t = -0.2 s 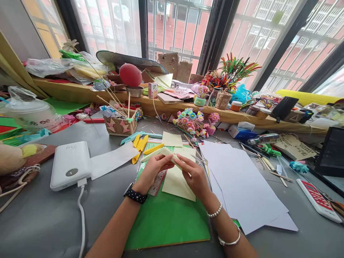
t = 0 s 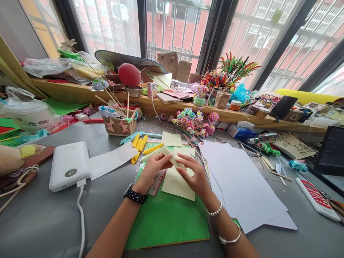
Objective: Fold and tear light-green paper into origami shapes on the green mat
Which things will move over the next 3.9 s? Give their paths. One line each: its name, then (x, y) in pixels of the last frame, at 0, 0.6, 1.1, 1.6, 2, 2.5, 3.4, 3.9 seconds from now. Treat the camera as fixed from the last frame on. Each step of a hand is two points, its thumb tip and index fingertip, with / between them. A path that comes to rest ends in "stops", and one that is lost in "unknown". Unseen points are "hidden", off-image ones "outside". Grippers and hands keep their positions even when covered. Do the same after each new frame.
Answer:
folded light-green paper strip: (175, 160) (183, 180) (183, 181) (183, 181) (183, 179) (181, 173) (180, 172) (180, 169)
left hand: (174, 156)/(173, 159) (184, 173)/(180, 177) (184, 174)/(181, 178) (185, 174)/(183, 178) (184, 169)/(182, 173) (181, 164)/(180, 168) (180, 162)/(179, 167) (177, 159)/(177, 165)
right hand: (179, 169)/(176, 159) (182, 164)/(180, 167) (181, 166)/(181, 168) (182, 166)/(181, 169) (183, 163)/(182, 166) (181, 165)/(180, 168) (179, 167)/(180, 173) (179, 167)/(181, 173)

